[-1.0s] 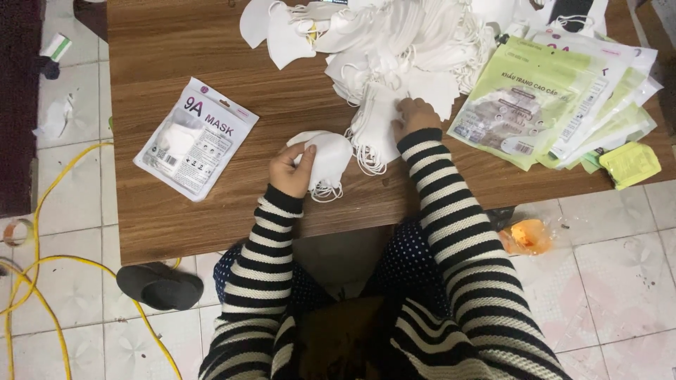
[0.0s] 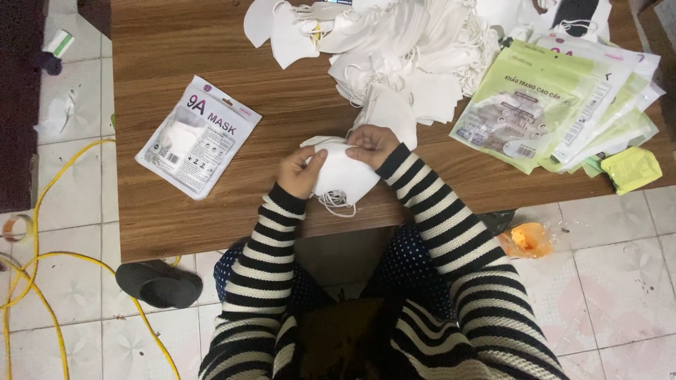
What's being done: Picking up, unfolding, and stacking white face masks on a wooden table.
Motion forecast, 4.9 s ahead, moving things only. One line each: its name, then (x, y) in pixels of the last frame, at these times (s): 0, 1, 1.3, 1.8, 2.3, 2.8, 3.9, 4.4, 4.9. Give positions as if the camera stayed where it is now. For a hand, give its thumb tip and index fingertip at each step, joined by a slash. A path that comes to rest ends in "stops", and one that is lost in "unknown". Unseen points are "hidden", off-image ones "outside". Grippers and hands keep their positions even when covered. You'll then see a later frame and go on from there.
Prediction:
stack of white face masks: (332, 167) (325, 157) (318, 153) (334, 171) (329, 153) (337, 160) (340, 170) (333, 152) (332, 148)
white face mask: (387, 114) (379, 128) (378, 131) (347, 173) hidden hidden hidden hidden hidden
white face mask: hidden hidden hidden (386, 117) (386, 117) (385, 120) (348, 164) hidden hidden
left hand: (325, 152)/(327, 150) (310, 146)/(310, 142) (305, 144)/(304, 139) (325, 153)/(326, 152) (307, 140)/(308, 138) (313, 146)/(315, 146) (324, 149)/(327, 146) (303, 137)/(308, 135) (300, 136)/(305, 135)
right hand: (345, 152)/(349, 143) (398, 121)/(401, 110) (390, 112)/(394, 107) (347, 152)/(351, 145) (399, 126)/(402, 109) (400, 114)/(405, 107) (355, 146)/(357, 139) (398, 133)/(406, 106) (402, 131)/(411, 113)

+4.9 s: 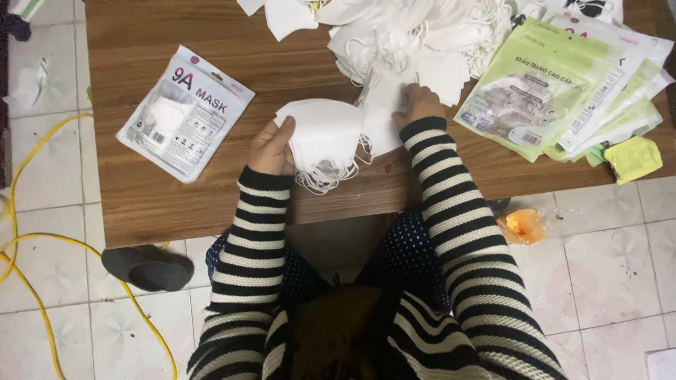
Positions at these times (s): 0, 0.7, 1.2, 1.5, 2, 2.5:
stack of white face masks: (324, 132) (317, 128) (309, 131) (300, 131) (313, 137) (290, 109)
white face mask: (382, 110) (372, 120) (370, 107) (325, 139) (288, 156) hidden
left hand: (289, 118)/(294, 116) (284, 117)/(290, 108) (277, 114)/(281, 107) (283, 117)/(287, 109) (297, 111)/(304, 105) (254, 93)/(261, 85)
right hand: (398, 114)/(407, 95) (406, 96)/(412, 91) (399, 87)/(403, 80) (360, 114)/(362, 107) (332, 117)/(335, 113) (381, 82)/(384, 77)

